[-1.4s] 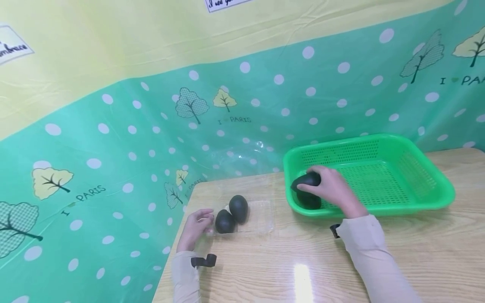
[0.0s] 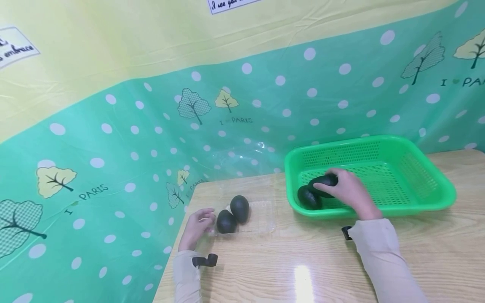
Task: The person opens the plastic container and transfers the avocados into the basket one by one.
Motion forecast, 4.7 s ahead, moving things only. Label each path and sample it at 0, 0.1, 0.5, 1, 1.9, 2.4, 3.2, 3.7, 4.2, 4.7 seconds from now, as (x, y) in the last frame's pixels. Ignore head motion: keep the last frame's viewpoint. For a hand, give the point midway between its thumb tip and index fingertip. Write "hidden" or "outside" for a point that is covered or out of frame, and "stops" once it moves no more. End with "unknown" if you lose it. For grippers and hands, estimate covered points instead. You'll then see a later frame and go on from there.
dark elongated avocado: (324, 183) (324, 183) (328, 184) (330, 187) (332, 197) (332, 198) (330, 198) (341, 197) (353, 195) (353, 195)
right hand: (319, 181) (319, 181) (324, 181) (327, 184) (328, 197) (329, 196) (326, 184) (318, 179) (300, 179) (277, 182)

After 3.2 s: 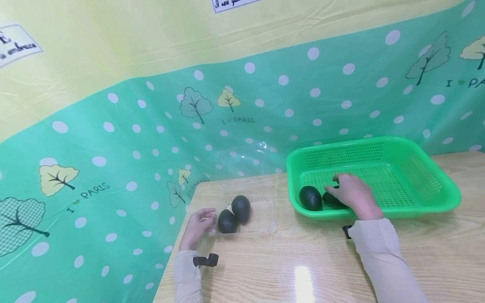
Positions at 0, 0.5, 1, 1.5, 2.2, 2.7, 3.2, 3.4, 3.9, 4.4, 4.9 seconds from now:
dark elongated avocado: (333, 199) (345, 199) (359, 198) stops
right hand: (328, 185) (320, 180) (302, 180) (278, 182) (260, 188) (249, 194) (242, 201) (239, 204) (236, 208) stops

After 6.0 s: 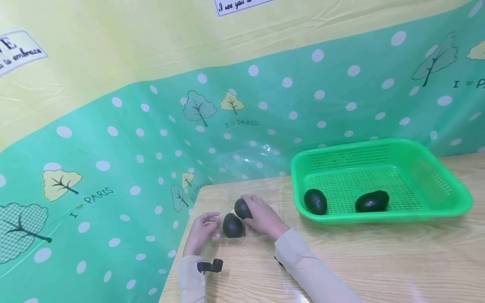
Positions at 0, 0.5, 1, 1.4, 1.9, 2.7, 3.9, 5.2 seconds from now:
dark oval avocado: (243, 209) (247, 205) (257, 201) (267, 196) (281, 191) (299, 186) (322, 185) (328, 188)
right hand: (240, 210) (242, 206) (252, 200) (262, 196) (276, 190) (295, 185) (320, 184) (326, 185)

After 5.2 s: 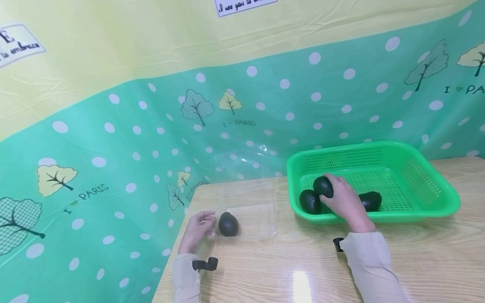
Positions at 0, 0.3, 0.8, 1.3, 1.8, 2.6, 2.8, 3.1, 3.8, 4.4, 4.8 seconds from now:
dark oval avocado: (324, 188) (324, 189) (325, 191) (326, 193) (327, 193) (336, 197) stops
right hand: (321, 186) (323, 187) (325, 189) (323, 192) (321, 190) (302, 181) (296, 179) (287, 179) (263, 188) (248, 197) (241, 204)

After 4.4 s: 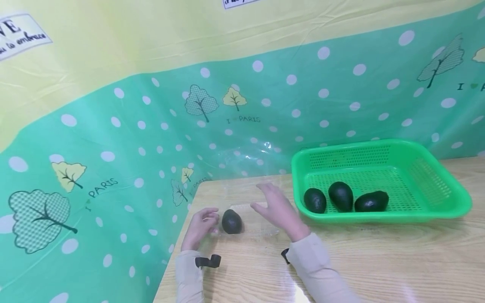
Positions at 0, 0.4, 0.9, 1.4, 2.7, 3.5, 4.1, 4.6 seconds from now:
dark round avocado: (232, 222) (232, 222) (232, 222) (232, 222) (230, 222) (232, 216) (238, 207) (248, 198)
right hand: (252, 195) (245, 202) (240, 208) (233, 213) (225, 224) (227, 218) (232, 208) (242, 199)

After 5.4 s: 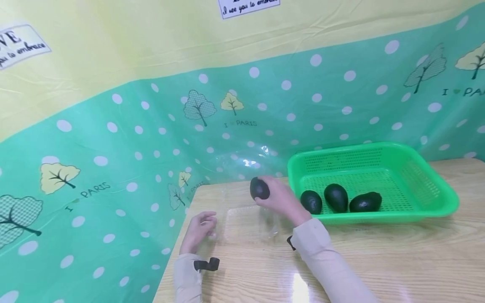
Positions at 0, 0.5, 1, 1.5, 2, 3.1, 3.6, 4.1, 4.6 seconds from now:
dark round avocado: (259, 189) (268, 184) (277, 179) (287, 176) (295, 173) (307, 177) (309, 177) (313, 179) (314, 183)
right hand: (253, 190) (262, 184) (272, 179) (283, 174) (292, 172) (305, 175) (309, 173) (312, 175) (314, 180)

